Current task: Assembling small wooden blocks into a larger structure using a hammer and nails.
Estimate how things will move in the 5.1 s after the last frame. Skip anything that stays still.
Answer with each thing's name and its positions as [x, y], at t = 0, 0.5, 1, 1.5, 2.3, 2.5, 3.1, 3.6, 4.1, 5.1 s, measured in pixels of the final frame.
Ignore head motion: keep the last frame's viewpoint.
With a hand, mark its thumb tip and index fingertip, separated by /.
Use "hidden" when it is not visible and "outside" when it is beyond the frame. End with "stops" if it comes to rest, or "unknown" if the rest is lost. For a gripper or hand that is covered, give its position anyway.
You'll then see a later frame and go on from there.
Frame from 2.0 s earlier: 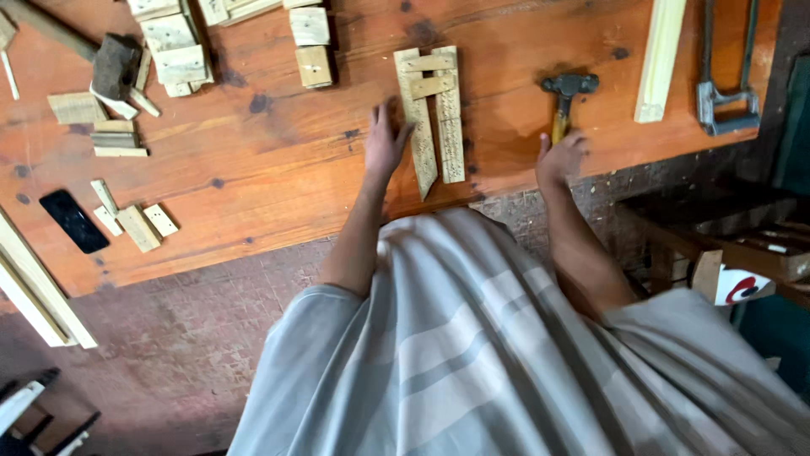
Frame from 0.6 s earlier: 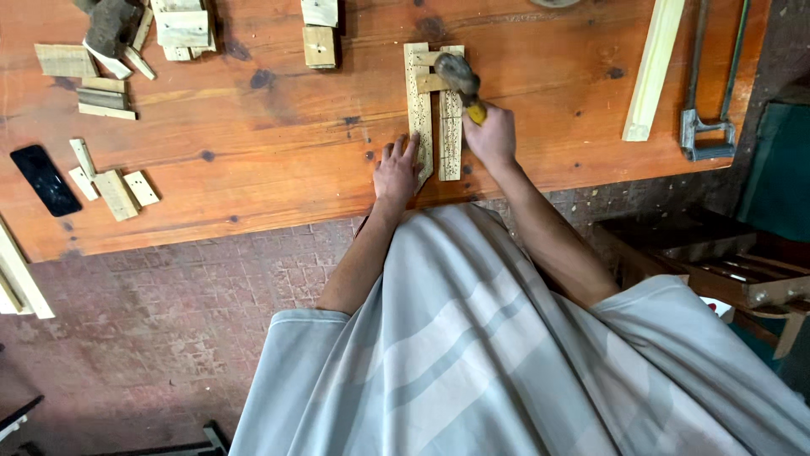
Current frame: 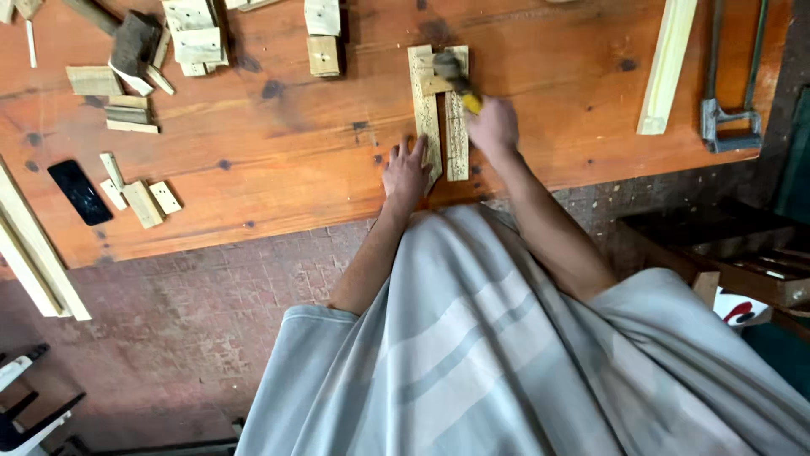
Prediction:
hammer with yellow handle: [462, 87] [570, 109] [566, 120] [546, 122] [541, 124] [543, 130] stops
left hand: [429, 165]/[423, 140] [430, 91]/[428, 80] [431, 91]/[427, 80] [430, 96]/[427, 76] [432, 99]/[417, 88] [442, 135]/[411, 113] [440, 151]/[414, 136] [440, 152]/[415, 137] [424, 194]/[412, 199] [502, 201]/[491, 199]
right hand: [467, 111]/[475, 113] [553, 125]/[564, 137] [551, 136]/[563, 146] [537, 144]/[553, 143] [528, 147]/[550, 139] [502, 145]/[527, 133] [446, 163]/[462, 136] [451, 163]/[467, 139] [491, 189]/[494, 186] [589, 242]/[589, 246]

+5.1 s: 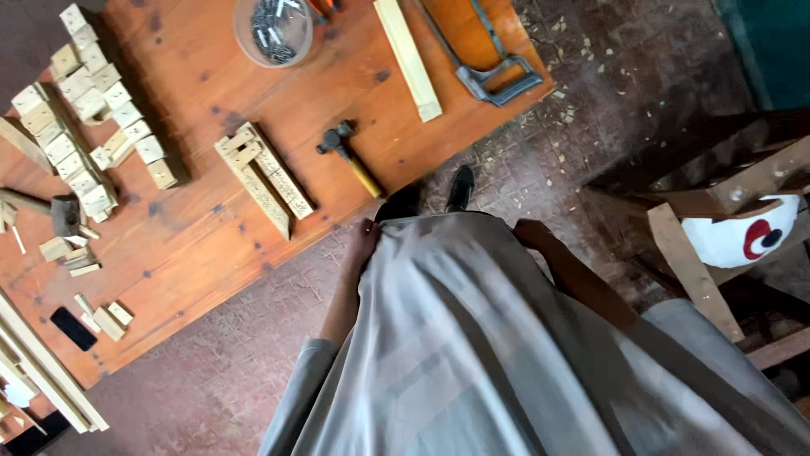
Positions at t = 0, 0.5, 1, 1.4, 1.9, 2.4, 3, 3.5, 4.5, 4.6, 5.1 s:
metal hacksaw: [471, 41] [471, 41] [471, 41] [484, 10] outside outside outside outside outside outside outside
pale wooden slat: [408, 58] [408, 58] [408, 58] [419, 55] [423, 53] [480, 24] [505, 59] [483, 45] [489, 32] stops
left hand: [382, 227]/[377, 228] [429, 152]/[424, 144] [450, 123]/[445, 103] [442, 120]/[440, 112] [444, 98]/[413, 84] [503, 71]/[470, 65] [478, 120]/[473, 87] [504, 41]/[489, 30] outside/[510, 9] stops
right hand: [511, 231]/[518, 234] [499, 141]/[505, 136] [525, 120]/[533, 115] [514, 104]/[523, 87] [510, 104]/[519, 87] outside [682, 10]/[686, 32] outside/[657, 20] outside/[625, 23] outside/[626, 28] outside/[628, 17]

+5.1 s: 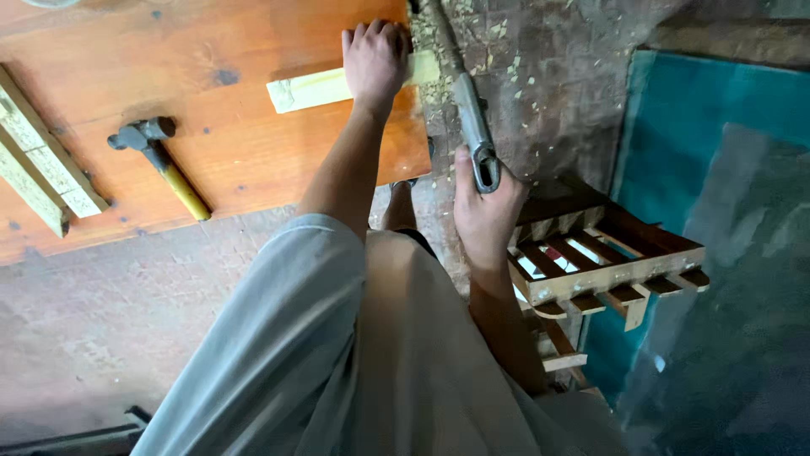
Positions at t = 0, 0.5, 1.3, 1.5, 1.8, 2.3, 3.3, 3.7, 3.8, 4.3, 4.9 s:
metal hacksaw: [462, 79] [462, 82] [441, 57] [416, 38] [446, 55] [449, 44] [478, 41] [456, 59] [464, 71] [451, 27] [452, 35]
left hand: [399, 36]/[396, 48] [400, 31]/[394, 47] [401, 40]/[398, 46] [400, 40]/[396, 46] [392, 35]/[390, 50] [397, 35]/[397, 56] [403, 27]/[395, 54] [395, 27]/[393, 51] [397, 25]/[394, 48] [403, 25]/[397, 48] [393, 16]/[391, 43]
right hand: [462, 153]/[471, 188] [456, 154]/[469, 193] [431, 95]/[432, 120] [404, 60]/[408, 91] [434, 92]/[436, 127] [441, 68]/[446, 79] [463, 74]/[471, 77] [456, 109]/[457, 135] [463, 124]/[466, 145] [441, 57]/[456, 70] [445, 72]/[449, 94]

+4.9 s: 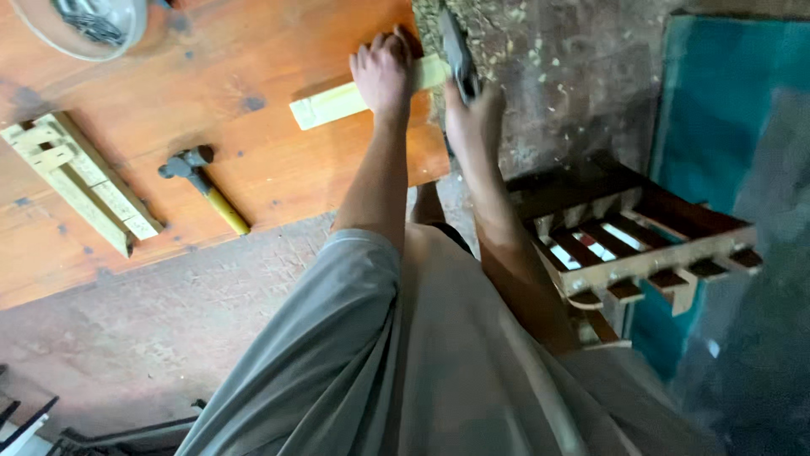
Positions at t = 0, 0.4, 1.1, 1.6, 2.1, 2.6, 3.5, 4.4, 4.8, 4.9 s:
metal hacksaw: [454, 44] [519, 73] [459, 62] [451, 47] [463, 62] [454, 29] [442, 15] [443, 16] [478, 62] [475, 41]
pale wooden slat: [363, 95] [367, 104] [364, 95] [363, 94] [364, 87] [367, 87] [369, 93] [378, 105] [371, 78] [377, 75]
left hand: [396, 30]/[397, 55] [402, 38]/[401, 62] [407, 47]/[406, 54] [401, 51]/[402, 59] [409, 41]/[406, 46] [403, 34]/[403, 49] [410, 37]/[407, 43] [415, 42]/[409, 51] [415, 14]/[412, 33] [421, 20]/[418, 40]
right hand: [450, 81]/[456, 102] [505, 106]/[509, 113] [455, 79]/[461, 93] [438, 56]/[454, 64] [455, 82]/[480, 87] [455, 78]/[469, 92] [432, 38]/[441, 53] [456, 59]/[462, 72] [481, 118]/[494, 140] [478, 105]/[489, 119]

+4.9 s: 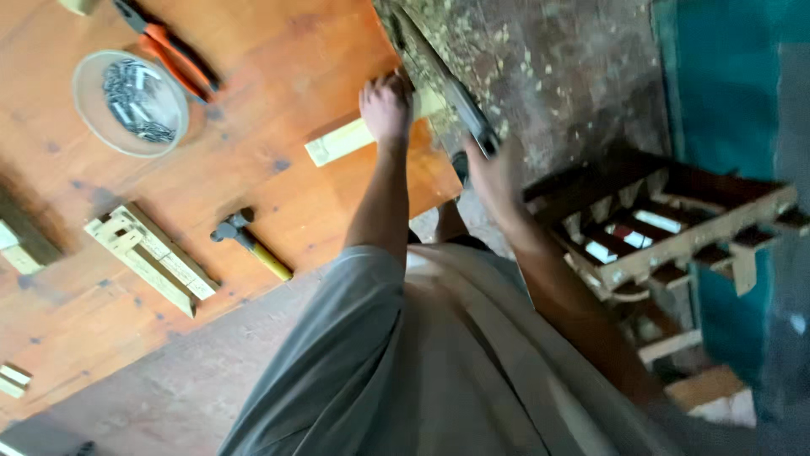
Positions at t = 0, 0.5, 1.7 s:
metal hacksaw: [445, 82] [427, 58] [417, 55]
left hand: [397, 75]/[399, 91] [387, 77]/[392, 94] [394, 90]/[401, 108]
right hand: [460, 134]/[475, 143] [437, 116]/[449, 128] [435, 102]/[450, 102]

